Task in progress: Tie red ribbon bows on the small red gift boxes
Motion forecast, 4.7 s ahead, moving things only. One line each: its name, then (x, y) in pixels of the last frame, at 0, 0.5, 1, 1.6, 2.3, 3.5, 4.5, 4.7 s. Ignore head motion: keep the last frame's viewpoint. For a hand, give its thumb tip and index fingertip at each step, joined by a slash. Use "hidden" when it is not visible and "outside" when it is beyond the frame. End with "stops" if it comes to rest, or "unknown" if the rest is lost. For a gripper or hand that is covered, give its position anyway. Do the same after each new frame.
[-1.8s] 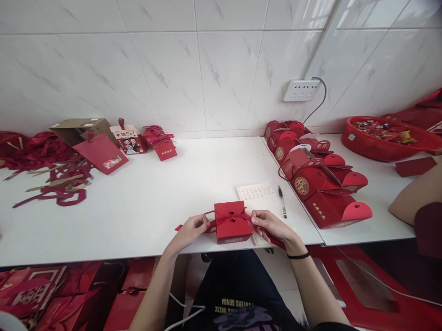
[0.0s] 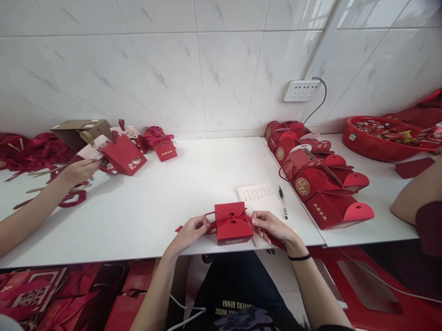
left hand: (211, 223)/(203, 230) (210, 224)/(203, 231) (208, 222)/(199, 229) (203, 225)/(194, 233) (193, 224)/(185, 231) (173, 228)/(166, 237) (213, 219)/(205, 229) (211, 218)/(203, 229)
right hand: (250, 219)/(257, 227) (250, 219)/(258, 227) (252, 218)/(258, 226) (256, 218)/(263, 225) (263, 218)/(271, 226) (273, 220)/(283, 228) (249, 218)/(254, 225) (250, 218)/(256, 229)

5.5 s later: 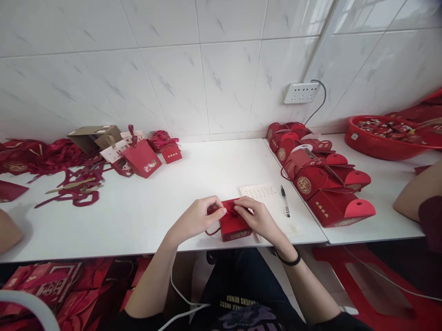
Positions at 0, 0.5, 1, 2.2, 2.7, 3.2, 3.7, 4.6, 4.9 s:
left hand: (225, 208)/(222, 216) (233, 204)/(235, 211) (229, 201)/(227, 200) (226, 204)/(234, 210) (219, 211)/(220, 226) (222, 217)/(216, 227) (219, 217)/(213, 227) (235, 217)/(236, 217) (235, 218)/(237, 216)
right hand: (235, 206)/(230, 210) (236, 210)/(230, 210) (235, 209)/(231, 209) (242, 213)/(238, 215) (258, 212)/(250, 217) (242, 214)/(257, 227) (248, 213)/(256, 221) (223, 202)/(218, 206) (221, 204)/(220, 207)

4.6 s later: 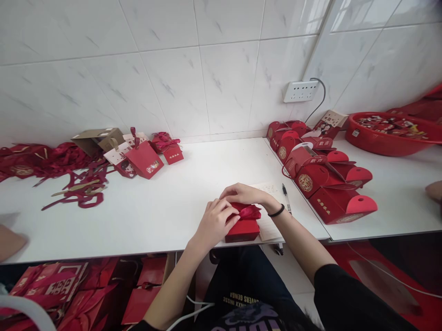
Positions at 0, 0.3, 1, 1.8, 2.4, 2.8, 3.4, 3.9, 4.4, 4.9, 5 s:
small red gift box with ribbon: (242, 222) (241, 222) (242, 221) (242, 221) (239, 220) (239, 220) (239, 219) (225, 216) (226, 218) (230, 218) (231, 217)
left hand: (237, 215)/(238, 215) (238, 216)/(239, 215) (239, 217)/(238, 217) (239, 216)/(242, 208) (220, 209)/(217, 217) (222, 212)/(218, 224) (221, 216)/(218, 215) (209, 199)/(207, 196) (218, 219)/(223, 208) (221, 203)/(226, 202) (225, 210)/(229, 208)
right hand: (225, 201)/(220, 204) (223, 203)/(222, 206) (248, 190)/(252, 203) (246, 189)/(255, 200) (249, 208)/(258, 218) (251, 207)/(259, 219) (260, 206)/(260, 215) (253, 224)/(251, 232) (242, 233)/(233, 230) (237, 239)/(232, 239) (236, 239)/(231, 239)

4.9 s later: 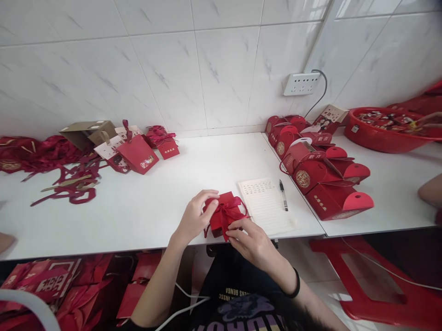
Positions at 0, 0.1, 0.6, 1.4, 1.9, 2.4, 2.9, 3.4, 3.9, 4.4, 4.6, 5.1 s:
left hand: (217, 200)/(222, 198) (221, 207)/(224, 205) (222, 208)/(225, 208) (222, 208)/(225, 208) (223, 209)/(225, 208) (222, 208)/(225, 209) (223, 208)/(225, 209) (212, 205)/(209, 211) (210, 203)/(209, 214) (208, 201)/(208, 213) (209, 198)/(208, 213) (212, 199)/(209, 213)
right hand: (232, 236)/(227, 236) (231, 236)/(226, 236) (229, 237)/(227, 241) (224, 247)/(224, 253) (244, 213)/(248, 226) (245, 217)/(249, 230) (258, 218)/(263, 229) (229, 197)/(233, 202) (234, 197)/(238, 203) (237, 196)/(241, 203) (238, 195)/(242, 203) (220, 220)/(224, 201)

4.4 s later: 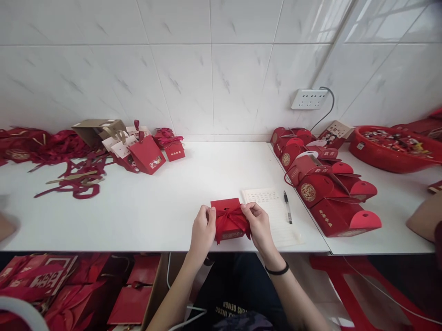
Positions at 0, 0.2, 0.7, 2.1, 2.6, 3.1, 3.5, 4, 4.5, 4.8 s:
left hand: (213, 206)/(211, 219) (214, 204)/(212, 219) (217, 205)/(213, 219) (227, 215)/(230, 216) (227, 216)/(230, 216) (226, 217)/(230, 217) (228, 215)/(229, 217) (229, 215)/(231, 217) (230, 215)/(231, 217) (228, 212)/(227, 201)
right hand: (243, 204)/(245, 211) (243, 203)/(246, 212) (225, 227)/(230, 208) (228, 237)/(217, 240) (222, 240)/(216, 242) (223, 242)/(219, 244) (215, 245)/(210, 248) (243, 236)/(251, 255) (251, 241)/(261, 257) (250, 202)/(258, 217)

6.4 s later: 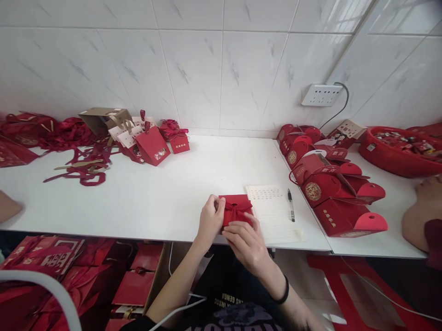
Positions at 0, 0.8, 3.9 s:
black and clear pen: (291, 205) (291, 205) (308, 203)
left hand: (223, 198)/(221, 208) (236, 221)/(233, 221) (216, 243)/(223, 230)
right hand: (231, 237)/(222, 237) (238, 233)/(246, 200) (297, 193)/(302, 199)

